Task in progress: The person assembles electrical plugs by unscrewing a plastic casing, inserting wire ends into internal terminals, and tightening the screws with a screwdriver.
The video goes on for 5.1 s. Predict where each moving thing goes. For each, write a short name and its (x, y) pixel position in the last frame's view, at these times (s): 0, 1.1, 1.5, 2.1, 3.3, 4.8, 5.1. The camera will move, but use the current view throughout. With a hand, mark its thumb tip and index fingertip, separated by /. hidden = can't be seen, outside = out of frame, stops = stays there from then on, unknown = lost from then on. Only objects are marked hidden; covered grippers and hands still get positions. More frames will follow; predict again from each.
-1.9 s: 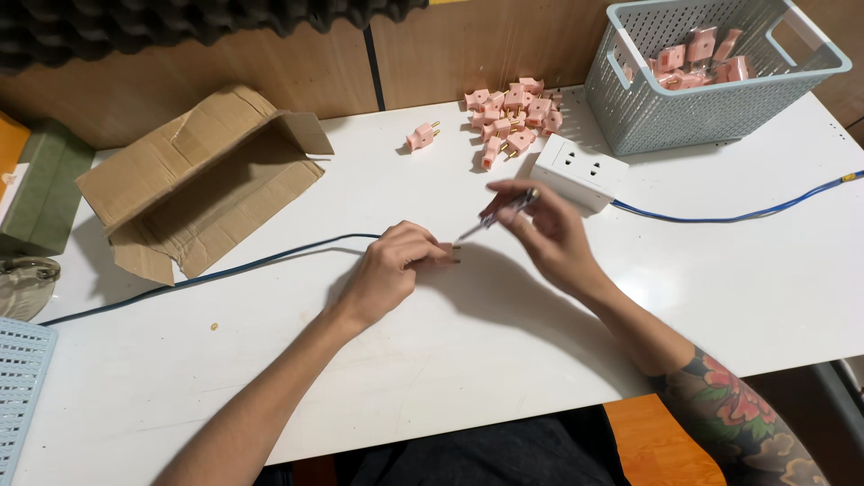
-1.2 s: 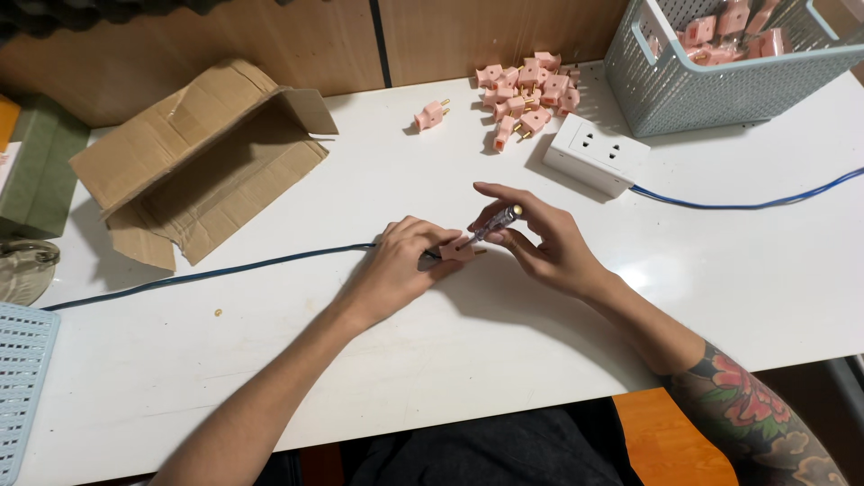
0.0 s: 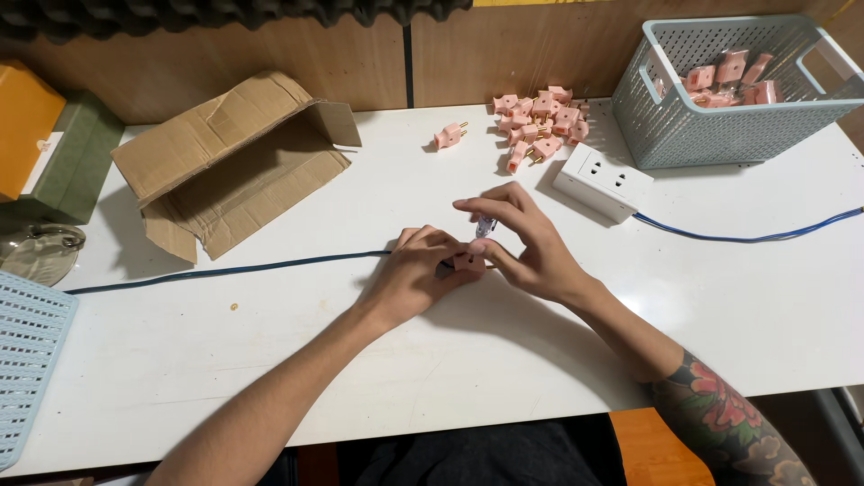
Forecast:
clear-handled screwdriver: (482, 232) (500, 237) (497, 238) (501, 234) (532, 206) (505, 206) (521, 208)
pink plug body with prongs: (468, 263) (478, 264) (477, 262) (477, 263) (458, 222) (466, 260) (473, 260)
pink plug cover: (467, 261) (477, 263) (477, 261) (477, 261) (456, 220) (464, 257) (470, 259)
left hand: (484, 281)/(472, 260) (487, 279)/(476, 255) (486, 277)/(476, 258) (479, 280)/(475, 250) (435, 204)/(459, 204) (471, 275)/(465, 240) (478, 273)/(466, 249)
right hand: (473, 238)/(461, 201) (495, 237)/(488, 202) (502, 234)/(484, 208) (495, 239)/(493, 198) (539, 213)/(532, 200) (523, 213)/(512, 200) (525, 215)/(526, 199)

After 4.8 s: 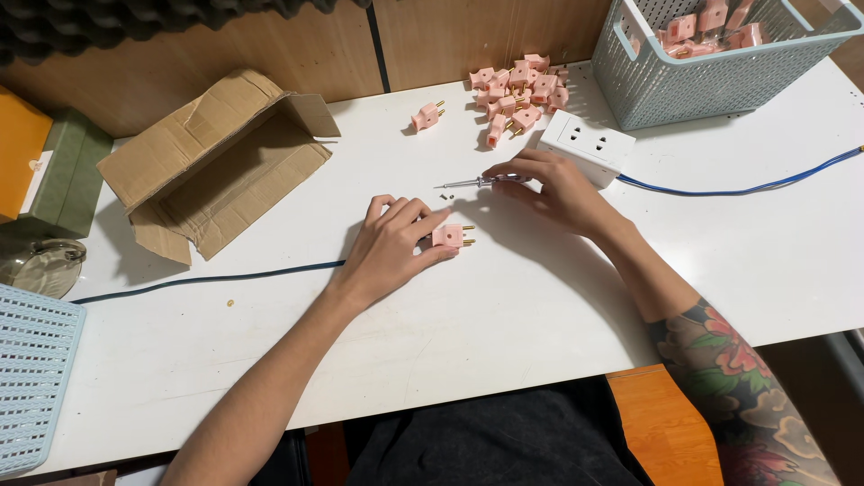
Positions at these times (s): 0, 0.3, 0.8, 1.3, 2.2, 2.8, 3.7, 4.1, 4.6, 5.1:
clear-handled screwdriver: (483, 181) (496, 180) (466, 242) (450, 241) (424, 239) (512, 167) (481, 202) (479, 204) stops
pink plug cover: (447, 235) (453, 237) hidden hidden hidden (434, 211) hidden hidden hidden hidden
left hand: (454, 253)/(447, 219) (462, 250)/(448, 227) (464, 251)/(451, 230) (455, 250)/(448, 238) (456, 246)/(435, 244) (436, 211)/(433, 197) (474, 249)/(463, 232) stops
right hand: (502, 186)/(490, 174) (500, 187)/(500, 171) (459, 263)/(467, 227) (437, 270)/(419, 252) (425, 251)/(400, 230) (513, 169)/(527, 131) (476, 208)/(472, 163) (472, 210)/(468, 168) (471, 215)/(466, 178) (472, 211)/(457, 170)

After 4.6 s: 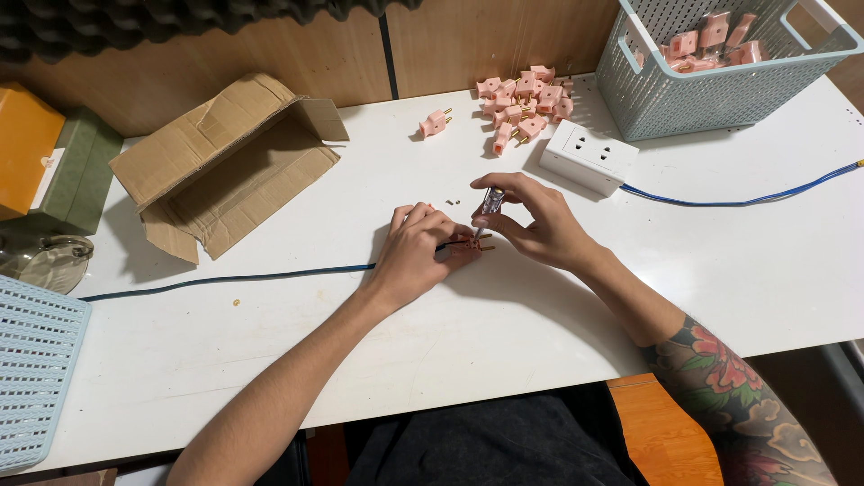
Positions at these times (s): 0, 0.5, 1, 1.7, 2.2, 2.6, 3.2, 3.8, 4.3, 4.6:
clear-handled screwdriver: (486, 213) (486, 213) (486, 213) (486, 213) (485, 216) (483, 214) (539, 168) (492, 223) (495, 221) (511, 185)
left hand: (478, 255)/(469, 236) (480, 255)/(470, 239) (479, 256)/(471, 239) (480, 257)/(471, 241) (479, 256)/(470, 238) (477, 253)/(469, 237) (469, 240)/(463, 222) (405, 217)/(393, 207) (470, 249)/(466, 224) (471, 252)/(464, 231)
right hand: (478, 219)/(475, 183) (480, 216)/(466, 175) (483, 206)/(472, 176) (487, 205)/(474, 181) (487, 206)/(474, 185) (489, 207)/(474, 183) (552, 146)/(558, 96) (481, 253)/(485, 228) (484, 245)/(487, 226) (498, 195)/(491, 179)

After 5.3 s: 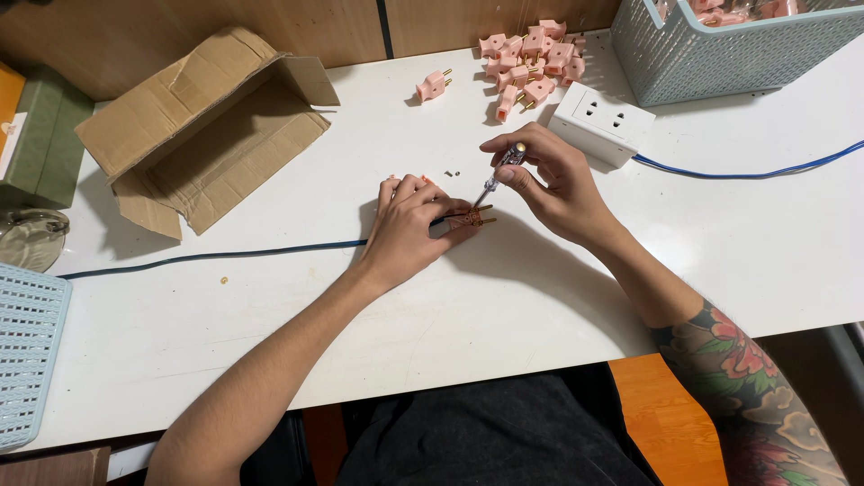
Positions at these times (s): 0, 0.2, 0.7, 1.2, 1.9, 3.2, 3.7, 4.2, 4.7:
right hand: (498, 166)/(488, 144) (492, 169)/(484, 148) (497, 165)/(489, 147) (495, 171)/(496, 130) (494, 162)/(484, 133) (496, 165)/(480, 135) (494, 172)/(484, 136) (481, 183)/(474, 136) (478, 187)/(471, 136)

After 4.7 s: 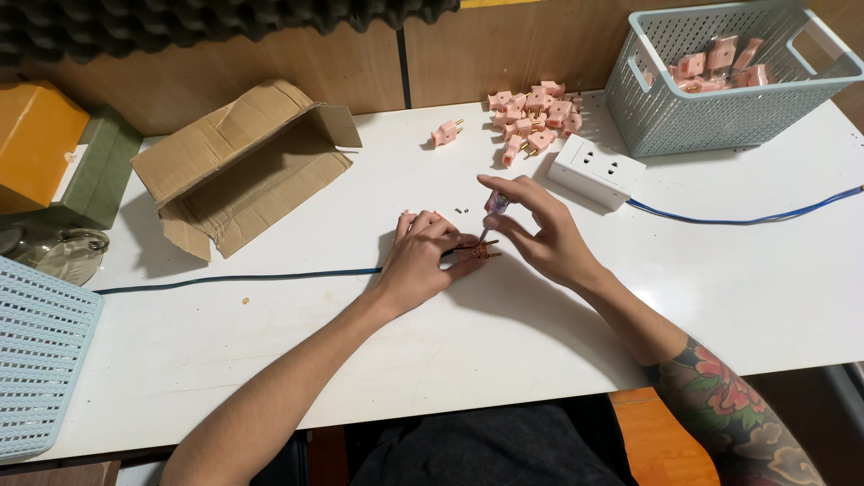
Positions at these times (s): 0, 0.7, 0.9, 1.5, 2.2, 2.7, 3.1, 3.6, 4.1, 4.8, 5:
left hand: (484, 266)/(475, 244) (484, 268)/(475, 244) (484, 267)/(476, 243) (486, 268)/(476, 245) (484, 268)/(476, 243) (485, 267)/(477, 243) (483, 267)/(475, 242) (483, 267)/(471, 221) (481, 267)/(463, 204) stops
right hand: (486, 221)/(481, 176) (494, 218)/(491, 191) (493, 220)/(492, 191) (488, 226)/(484, 194) (494, 225)/(476, 192) (500, 217)/(492, 199) (497, 224)/(484, 204) (495, 221)/(483, 200) (500, 219)/(487, 201) (506, 213)/(483, 198) (506, 212)/(482, 198)

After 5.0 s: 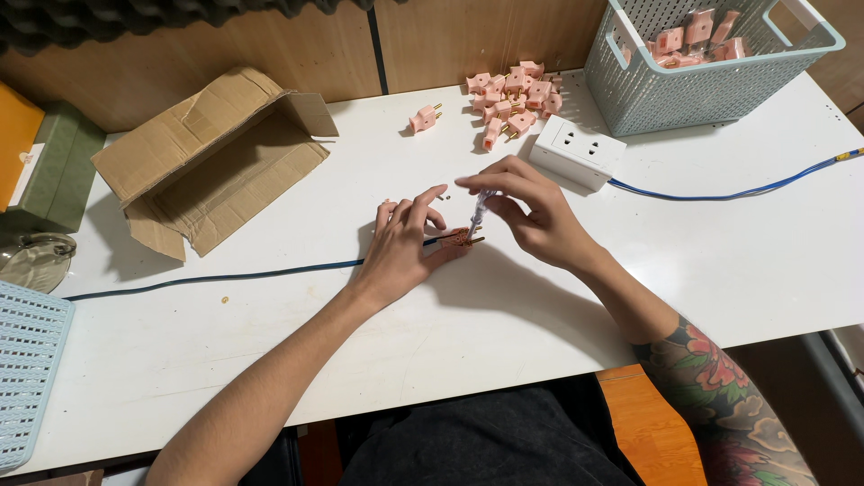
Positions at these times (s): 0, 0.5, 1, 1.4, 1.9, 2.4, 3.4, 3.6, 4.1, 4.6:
clear-handled screwdriver: (479, 212) (495, 159) (482, 187) stops
dark blue cable: (252, 274) (250, 275) (251, 277) (252, 276) (247, 274) (224, 273) (262, 257) stops
left hand: (466, 254)/(444, 188) (469, 256)/(441, 193) (450, 235)/(452, 210) (447, 231)/(450, 206) (438, 224)/(442, 199) (379, 162)/(379, 146) (463, 235)/(462, 230) (464, 236)/(463, 230) (464, 257)/(464, 234) (464, 256)/(465, 227)
right hand: (488, 197)/(463, 184) (508, 156)/(509, 137) (499, 201)/(493, 180) (461, 254)/(468, 229) (464, 256)/(470, 226) (484, 228)/(484, 213) (482, 236)/(483, 229) (482, 234)/(484, 231) (483, 232)/(479, 229) (480, 234)/(476, 230)

